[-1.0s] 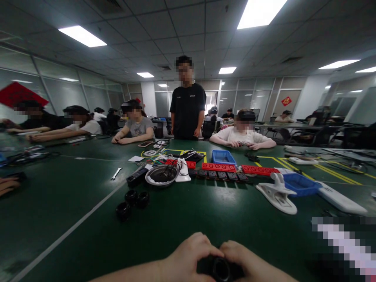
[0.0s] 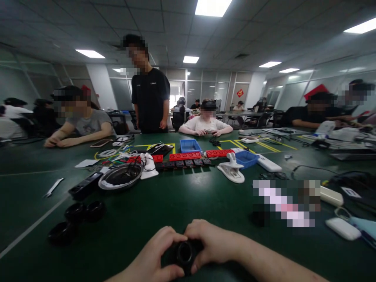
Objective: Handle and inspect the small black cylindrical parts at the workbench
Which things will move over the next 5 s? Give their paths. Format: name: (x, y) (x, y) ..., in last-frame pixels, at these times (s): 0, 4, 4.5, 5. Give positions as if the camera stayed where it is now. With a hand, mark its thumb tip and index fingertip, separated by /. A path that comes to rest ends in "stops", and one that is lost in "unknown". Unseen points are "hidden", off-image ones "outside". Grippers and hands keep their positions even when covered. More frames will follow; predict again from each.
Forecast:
black cylindrical plastic fitting: (184, 254) hidden hidden (181, 246)

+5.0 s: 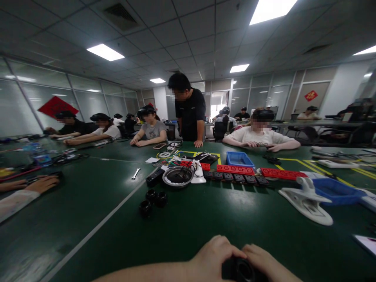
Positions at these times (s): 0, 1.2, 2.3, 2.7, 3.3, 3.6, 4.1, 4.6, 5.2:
black cylindrical plastic fitting: (242, 269) (243, 270) (243, 271) (243, 277) (240, 269) (244, 270) (244, 269) (239, 262) (244, 273)
left hand: outside/(246, 257) outside/(245, 258) (239, 280)/(244, 260) outside/(249, 269) (242, 281)/(240, 263) (244, 280)/(242, 245) (245, 279)/(248, 262) (241, 270)/(238, 252) outside/(250, 261)

